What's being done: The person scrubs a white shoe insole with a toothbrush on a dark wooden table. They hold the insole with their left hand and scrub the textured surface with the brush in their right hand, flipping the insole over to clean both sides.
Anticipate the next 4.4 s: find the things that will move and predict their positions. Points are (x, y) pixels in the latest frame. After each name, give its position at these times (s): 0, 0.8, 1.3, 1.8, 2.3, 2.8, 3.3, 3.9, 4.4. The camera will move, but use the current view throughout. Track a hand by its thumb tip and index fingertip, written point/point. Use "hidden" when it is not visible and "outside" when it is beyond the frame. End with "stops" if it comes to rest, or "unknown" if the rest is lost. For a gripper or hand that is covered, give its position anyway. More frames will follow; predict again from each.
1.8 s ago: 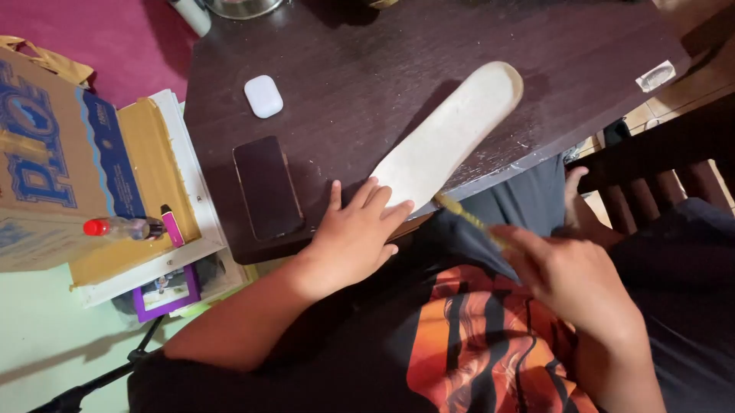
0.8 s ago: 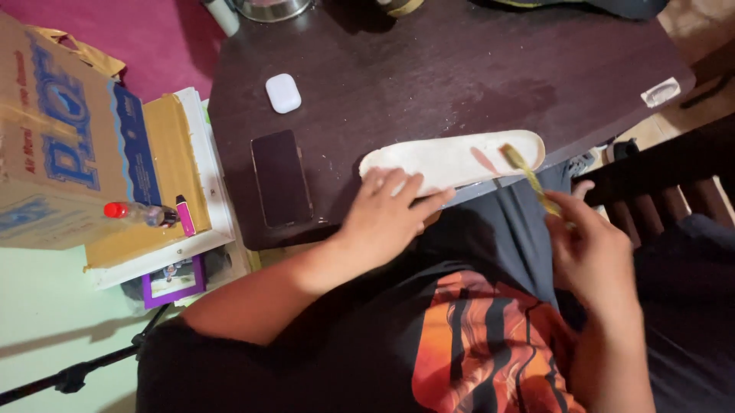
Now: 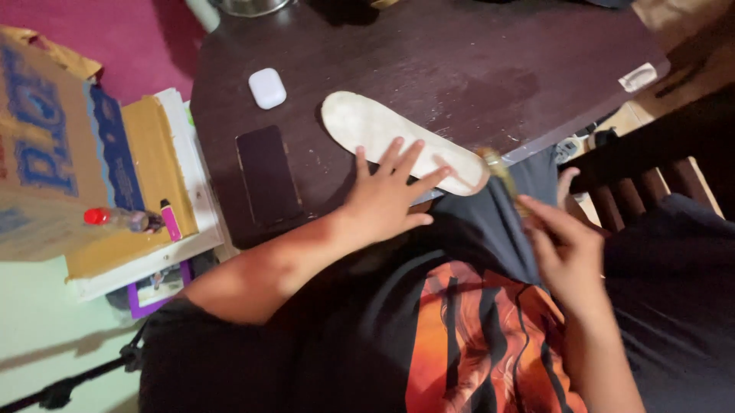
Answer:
yellow toothbrush: (509, 186) (478, 201) (489, 191) (495, 181) (493, 172) (488, 180) (474, 190) (507, 183) (494, 185)
left hand: (431, 223)/(447, 167) (429, 207)/(441, 169) (422, 209)/(440, 165) (421, 211)/(425, 166) stops
right hand: (529, 223)/(522, 202) (507, 232)/(492, 219) (519, 221)/(501, 203) (530, 204)/(506, 186) (526, 200)/(509, 179) (521, 212)/(495, 185) (518, 198)/(501, 178) (545, 211)/(526, 190) (526, 210)/(508, 191)

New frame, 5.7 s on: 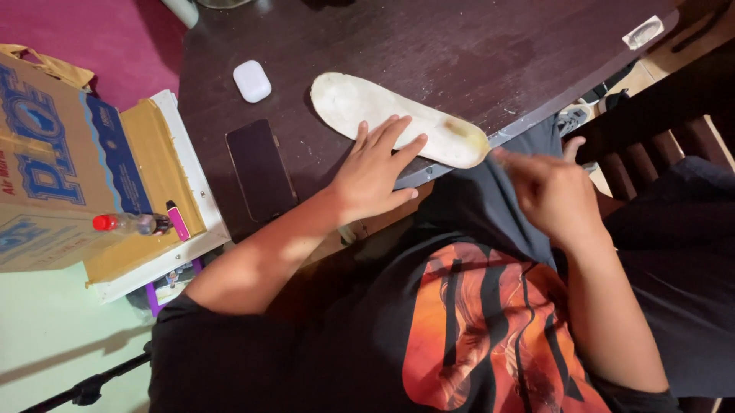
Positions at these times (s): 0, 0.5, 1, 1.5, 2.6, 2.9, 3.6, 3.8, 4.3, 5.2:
white shoe insole: (399, 118) (401, 120) (403, 122) (407, 123) (415, 129) (419, 137) (424, 144) (424, 146) (427, 143) (435, 149)
yellow toothbrush: (482, 145) (478, 160) (464, 168) (475, 157) (473, 160) (460, 179) (462, 186) (475, 168) (476, 168) (480, 157)
left hand: (415, 191)/(424, 139) (414, 191)/(418, 137) (413, 192)/(418, 141) (415, 190)/(422, 141) (411, 188)/(424, 143) (414, 187)/(412, 136) (409, 171)/(420, 152) (398, 168)/(420, 154) (401, 164)/(402, 132) (407, 170)/(414, 147)
right hand: (519, 171)/(495, 157) (506, 180)/(493, 170) (498, 194)/(476, 179) (513, 179)/(493, 168) (505, 181)/(489, 168) (501, 196)/(479, 185) (506, 208)/(482, 198) (506, 188)/(498, 185) (508, 191)/(496, 179) (514, 187)/(508, 183)

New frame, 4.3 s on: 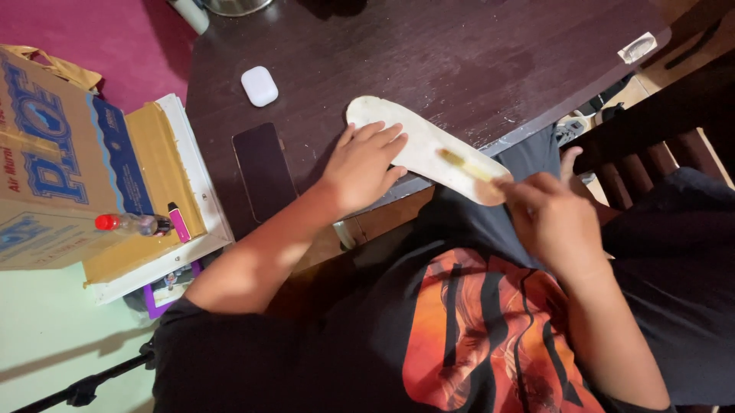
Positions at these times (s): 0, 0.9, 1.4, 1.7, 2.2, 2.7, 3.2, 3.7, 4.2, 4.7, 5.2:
white shoe insole: (428, 148) (436, 153) (438, 156) (441, 160) (441, 160) (444, 164) (446, 168) (448, 168) (448, 167) (448, 163) (452, 163)
yellow toothbrush: (477, 172) (480, 162) (481, 158) (478, 165) (484, 160) (481, 158) (481, 157) (481, 158) (476, 158) (472, 155) (461, 159)
left hand: (403, 168)/(405, 137) (409, 174)/(416, 152) (409, 176)/(421, 153) (412, 180)/(424, 158) (409, 173)/(410, 136) (413, 179)/(415, 145) (416, 183)/(419, 148) (395, 174)/(408, 154) (396, 178)/(412, 156) (397, 178)/(414, 154) (402, 176)/(409, 147)
right hand: (508, 195)/(496, 183) (513, 192)/(507, 187) (517, 191)/(502, 178) (514, 195)/(504, 185) (522, 186)/(506, 168) (515, 186)/(505, 172) (517, 194)/(500, 167) (506, 195)/(499, 168) (508, 196)/(497, 176) (503, 196)/(488, 171) (496, 189)/(492, 180)

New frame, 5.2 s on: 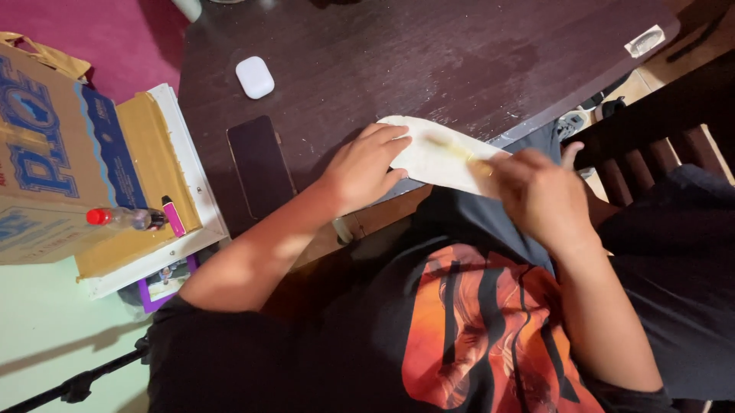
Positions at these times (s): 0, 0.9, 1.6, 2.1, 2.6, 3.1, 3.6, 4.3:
white shoe insole: (454, 158) (450, 157) (465, 114) (443, 92) (442, 96) (446, 99) (443, 97) (433, 93)
yellow toothbrush: (464, 155) (447, 169) (445, 162) (472, 155) (477, 144) (473, 160) (459, 172) (463, 174)
left hand: (403, 172)/(410, 142) (394, 171)/(406, 147) (397, 163)/(404, 148) (405, 171)/(413, 163) (405, 172)/(408, 135) (413, 182)/(414, 135) (416, 189)/(414, 128) (425, 193)/(416, 139)
right hand: (499, 187)/(495, 177) (488, 187)/(476, 183) (482, 182)/(468, 168) (503, 180)/(489, 166) (502, 173)/(490, 157) (512, 180)/(494, 167) (493, 194)/(479, 176) (496, 198)/(480, 185)

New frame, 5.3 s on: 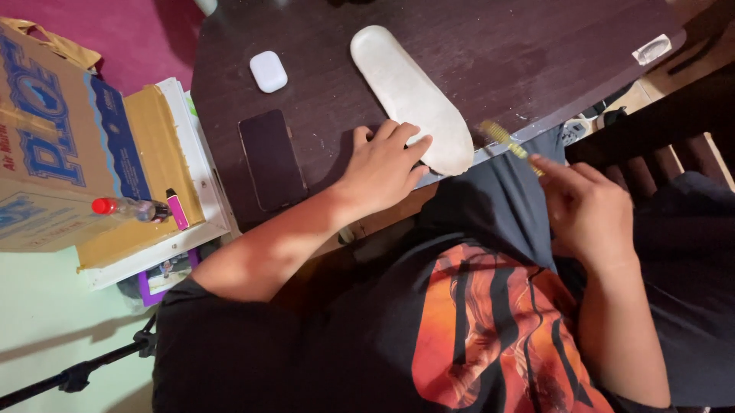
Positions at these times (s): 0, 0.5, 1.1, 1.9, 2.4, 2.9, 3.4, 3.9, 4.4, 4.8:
white shoe insole: (412, 100) (404, 106) (397, 106) (395, 115) (396, 118) (413, 95) (411, 110) (415, 110) stops
yellow toothbrush: (517, 150) (516, 155) (487, 171) (502, 154) (488, 144) (482, 157) (495, 153) (469, 162) (477, 170) (478, 173)
left hand: (424, 168)/(428, 139) (428, 185)/(449, 156) (442, 205)/(448, 145) (444, 209)/(436, 149) (436, 210)/(436, 160) (423, 175)/(425, 128) (423, 192)/(428, 148) (418, 189)/(426, 161) (422, 196)/(426, 163) (427, 201)/(431, 156)
right hand: (555, 179)/(533, 158) (549, 184)/(531, 164) (521, 201)/(502, 179) (531, 183)/(519, 162) (512, 173)/(503, 156) (509, 185)/(498, 168) (528, 177)/(512, 158) (504, 183)/(484, 165) (507, 197)/(492, 175) (504, 209)/(489, 180)

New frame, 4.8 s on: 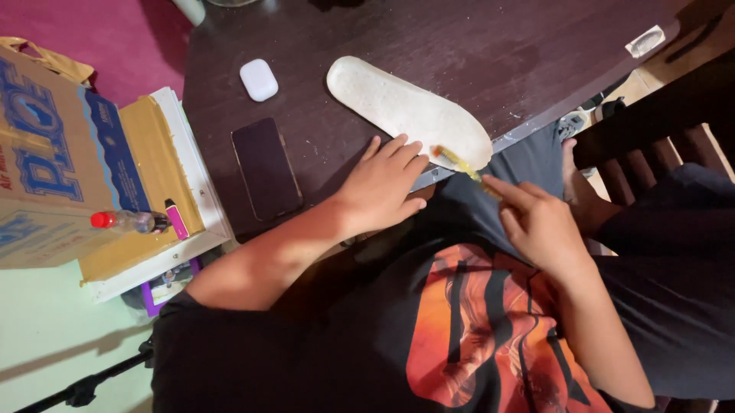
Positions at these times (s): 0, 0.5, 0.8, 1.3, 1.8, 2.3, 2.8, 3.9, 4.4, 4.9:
white shoe insole: (409, 112) (416, 124) (417, 123) (456, 133) (458, 134) (462, 133) (465, 132) (467, 132) (462, 131) (456, 146)
yellow toothbrush: (473, 174) (509, 150) (510, 149) (520, 143) (492, 158) (472, 182) (483, 156) (497, 144) (540, 144) (561, 129)
left hand: (423, 205)/(425, 160) (436, 223)/(457, 156) (428, 200)/(445, 148) (430, 206)/(435, 160) (432, 213)/(436, 166) (434, 214)/(439, 166) (435, 217)/(441, 168) (433, 219)/(440, 168) (427, 209)/(439, 164) (392, 139)/(412, 121)
right hand: (501, 210)/(484, 182) (508, 200)/(502, 163) (520, 194)/(517, 160) (524, 192)/(525, 156) (511, 204)/(507, 170) (490, 216)/(481, 188) (525, 169)/(524, 143) (505, 186)/(503, 155) (551, 187)/(551, 164) (564, 179)/(571, 159)

